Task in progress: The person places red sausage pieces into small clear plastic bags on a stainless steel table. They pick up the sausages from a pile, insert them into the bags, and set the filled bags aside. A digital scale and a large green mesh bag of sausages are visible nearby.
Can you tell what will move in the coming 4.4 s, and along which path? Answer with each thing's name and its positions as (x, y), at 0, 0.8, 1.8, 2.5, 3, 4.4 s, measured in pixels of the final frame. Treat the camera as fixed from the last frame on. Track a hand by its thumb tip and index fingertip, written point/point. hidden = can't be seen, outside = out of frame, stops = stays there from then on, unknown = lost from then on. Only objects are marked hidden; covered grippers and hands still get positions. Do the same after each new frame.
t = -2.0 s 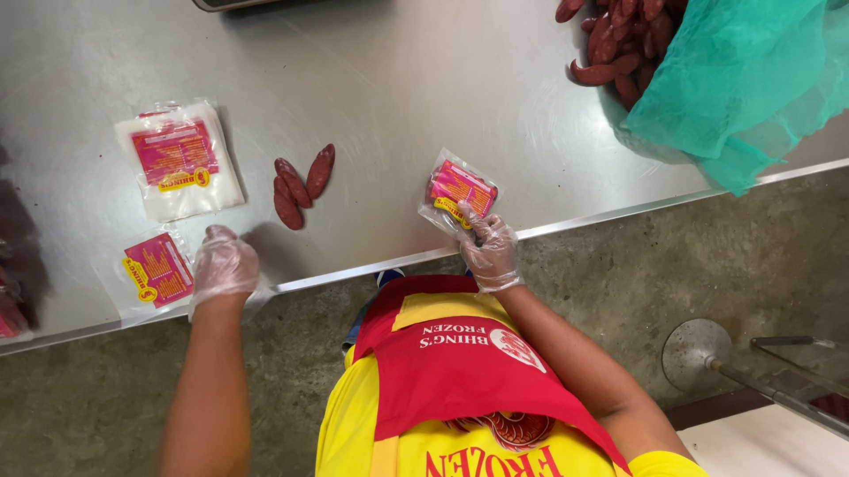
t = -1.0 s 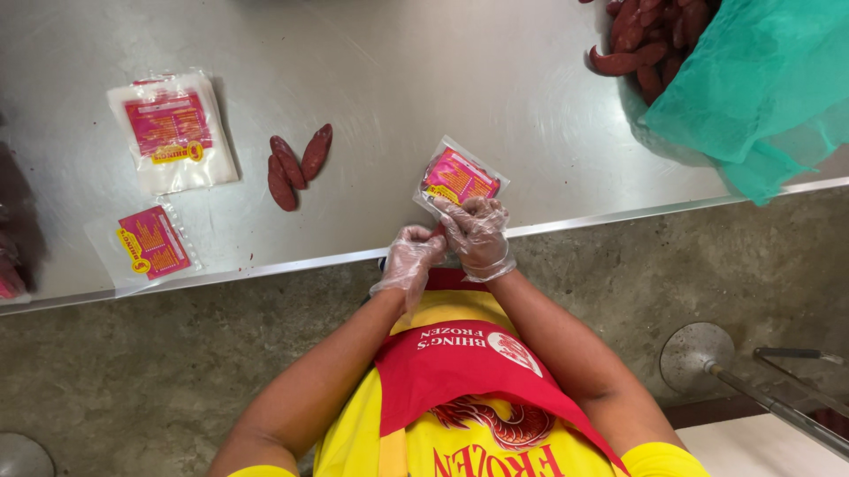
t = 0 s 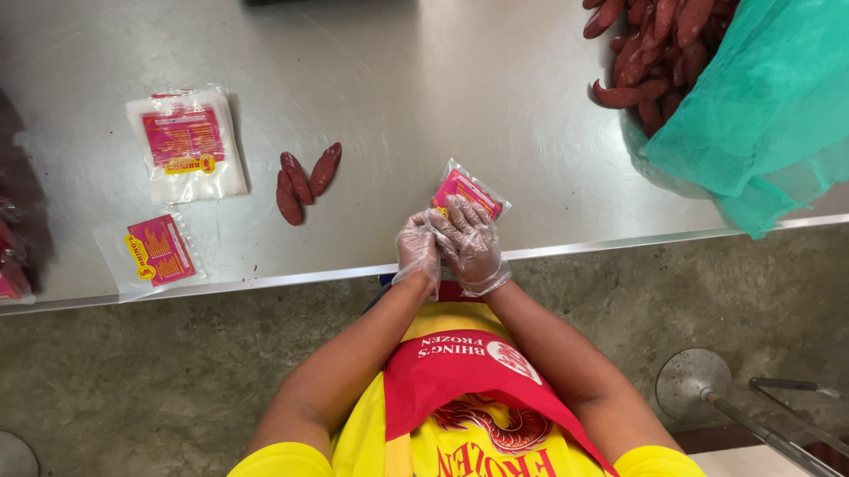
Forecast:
clear plastic bag with pink label: (468, 196) (470, 197) (479, 205) stops
red sausage piece: (288, 199) (288, 199) (436, 260) hidden hidden hidden
red sausage piece: (297, 178) (297, 178) (297, 178) (297, 178) (288, 170) (455, 245)
left hand: (436, 218)/(433, 215) (434, 203)/(441, 200) (420, 269)/(427, 258) (444, 235)/(446, 233) (286, 182)/(278, 166) (442, 252)/(453, 237)
right hand: (440, 238)/(433, 213) (443, 236)/(437, 212) (466, 241)/(466, 217) (455, 247)/(457, 224) (469, 254)/(485, 213) (465, 250)/(465, 227)

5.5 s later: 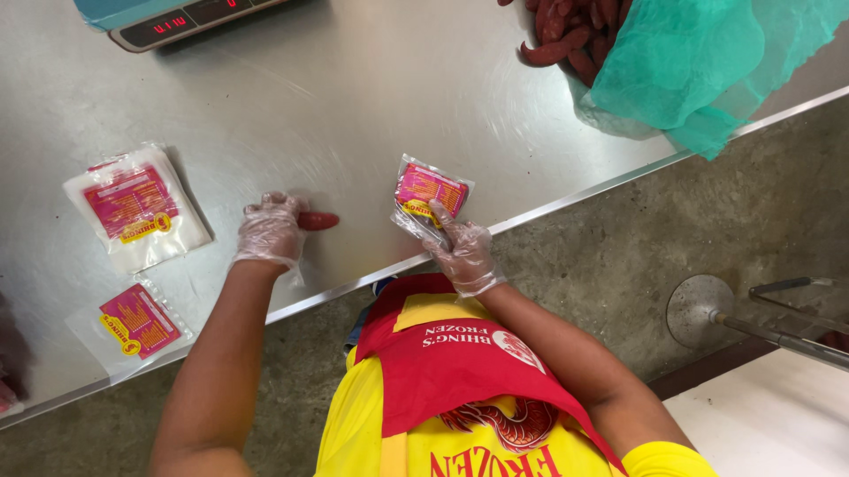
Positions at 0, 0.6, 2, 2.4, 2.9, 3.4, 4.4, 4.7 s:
clear plastic bag with pink label: (430, 197) (430, 199) (422, 206) (422, 204) (422, 200) (436, 213) (434, 230) (423, 279)
red sausage piece: (313, 220) (416, 250) hidden hidden hidden hidden hidden hidden
left hand: (296, 232)/(306, 214) (414, 255)/(422, 240) (401, 244)/(408, 216) (395, 237)/(398, 213) (403, 241)/(399, 212) (414, 230)/(411, 200) (427, 250)/(413, 247) (399, 291)/(374, 242)
right hand: (427, 240)/(431, 201) (431, 240)/(422, 217) (444, 239)/(436, 217) (456, 234)/(434, 195) (459, 229)/(438, 188) (463, 205)/(451, 174) (448, 194)/(421, 205) (415, 235)/(396, 265)

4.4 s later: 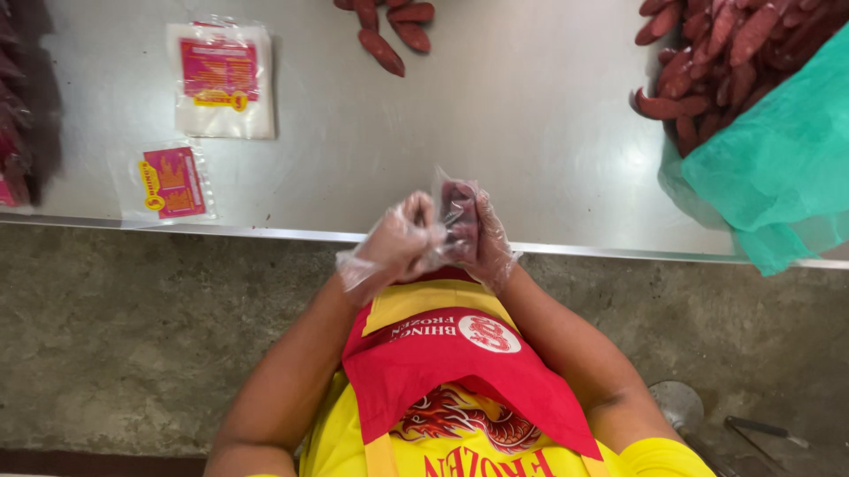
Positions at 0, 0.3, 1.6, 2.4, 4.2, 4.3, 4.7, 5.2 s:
clear plastic bag with pink label: (458, 220) (435, 258) (396, 218) (414, 208) hidden outside stops
bunch of red sausage pieces: (390, 27) (390, 27) (390, 27) (390, 27) (390, 27) (390, 27) (418, 11) (412, 51)
left hand: (447, 233)/(434, 225) (408, 256)/(405, 201) (373, 228)/(376, 229) (378, 209)/(386, 193) outside outside outside outside/(393, 22)
right hand: (484, 194)/(453, 194) (437, 218)/(405, 238) (401, 231)/(410, 236) (418, 169)/(412, 152) (317, 124)/(310, 116) (326, 134)/(323, 127) (442, 36)/(463, 14) (415, 22)/(418, 6)

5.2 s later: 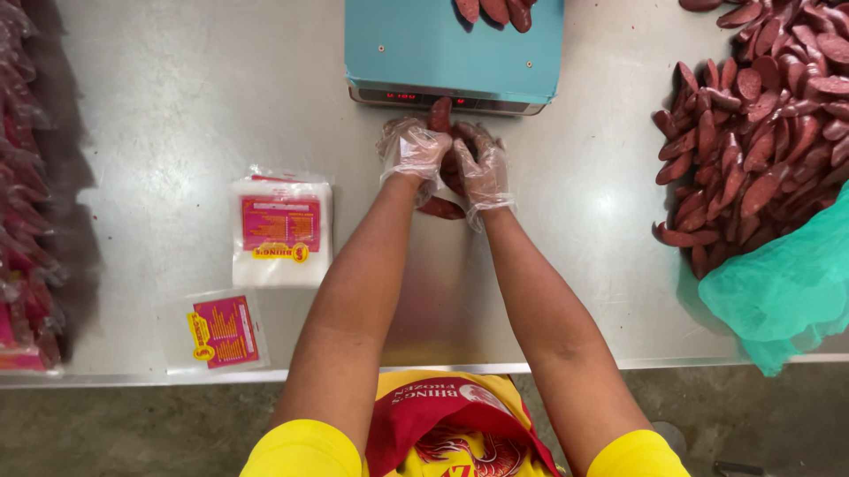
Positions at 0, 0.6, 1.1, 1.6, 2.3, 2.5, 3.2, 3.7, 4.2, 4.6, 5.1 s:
clear plastic bag with pink label: (281, 232) (281, 232) (281, 232) (281, 232) (226, 208) (191, 229) (245, 215) (295, 183) (514, 216) (492, 257) (496, 248)
bunch of red sausage pieces: (447, 162) (441, 232) (422, 252) (449, 247) (396, 233) stops
left hand: (451, 118)/(429, 129) (434, 230)/(452, 203) (424, 246)/(430, 218) (330, 201)/(320, 191) (272, 188)/(270, 191) (243, 185)/(239, 189) (240, 188)/(243, 179) (302, 180)/(307, 178) (402, 249)/(416, 226) (406, 219)/(412, 215) (387, 212)/(393, 207)
right hand: (456, 141)/(459, 125) (444, 221)/(460, 187) (435, 242)/(436, 221) (483, 224)/(477, 211) (316, 241)/(324, 199) (300, 206)/(310, 171) (276, 234)/(272, 199) (364, 213)/(355, 185) (517, 243)/(506, 229) (476, 273)/(473, 261) (475, 264)/(477, 255)

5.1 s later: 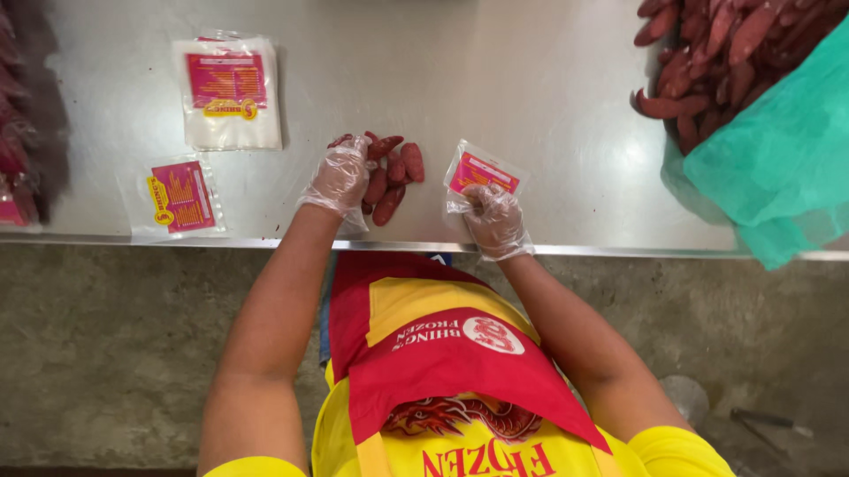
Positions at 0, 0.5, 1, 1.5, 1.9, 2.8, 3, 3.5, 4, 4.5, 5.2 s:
red sausage piece: hidden hidden hidden (404, 220) (416, 185) (429, 247) (442, 246) (448, 220) hidden hidden hidden
red sausage piece: hidden hidden hidden hidden (344, 197) (361, 160) stops
left hand: (370, 155)/(375, 150) (366, 145)/(377, 162) (382, 175)/(381, 167) (391, 216)/(396, 202) (362, 212)/(364, 218) (417, 250)/(424, 257) (435, 255)/(442, 254) (449, 240)/(441, 226) (442, 207)/(441, 193) (434, 206)/(433, 193) (450, 191)/(453, 183)
right hand: (465, 202)/(466, 191) (466, 202)/(465, 192) (450, 223)/(455, 190) (403, 188)/(391, 188) (400, 209)/(402, 207) (473, 220)/(464, 195) (462, 211)/(467, 194) (467, 205)/(455, 184) (457, 208)/(454, 187) (465, 211)/(457, 183) (464, 212)/(454, 196)

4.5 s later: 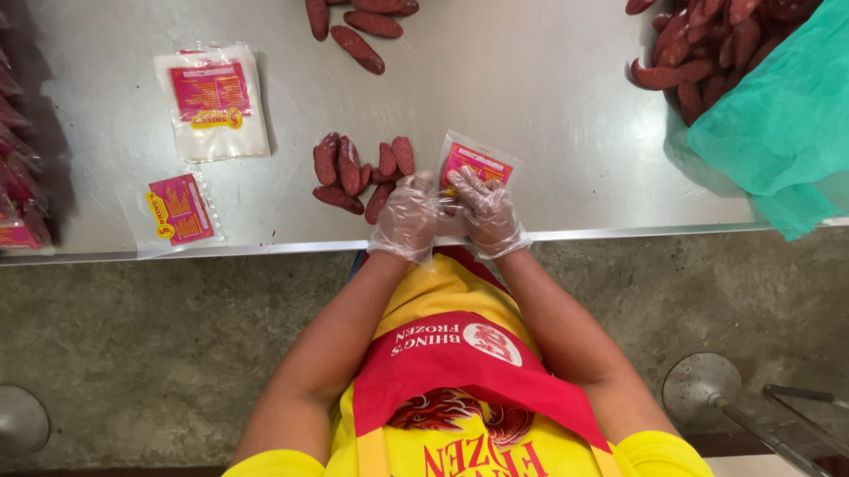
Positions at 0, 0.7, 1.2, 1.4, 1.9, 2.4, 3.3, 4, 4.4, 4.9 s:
clear plastic bag with pink label: (475, 172) (479, 170) (478, 176) (476, 179) (476, 174) (478, 168) (475, 182) (478, 180) (483, 174) (500, 198)
red sausage piece: (325, 160) (325, 160) (325, 160) (333, 165) (436, 233) hidden hidden hidden hidden hidden
red sausage piece: (349, 166) (349, 166) (349, 166) (349, 166) (349, 166) (349, 166) (364, 172) (458, 224) hidden hidden
left hand: (433, 204)/(431, 191) (448, 187)/(450, 179) (342, 167)/(313, 143) (343, 181)/(328, 159) (435, 243)/(438, 233) (461, 214)/(467, 220) (372, 181)/(358, 181) (457, 230)/(453, 225) (480, 214)/(478, 208) (433, 231)/(443, 231)
right hand: (465, 206)/(454, 179) (464, 208)/(452, 193) (476, 206)/(462, 177) (472, 203)/(466, 175) (472, 205)/(464, 171) (464, 199)/(457, 175) (486, 207)/(470, 171) (489, 229)/(482, 193) (483, 226)/(479, 193) (484, 245)/(487, 211)

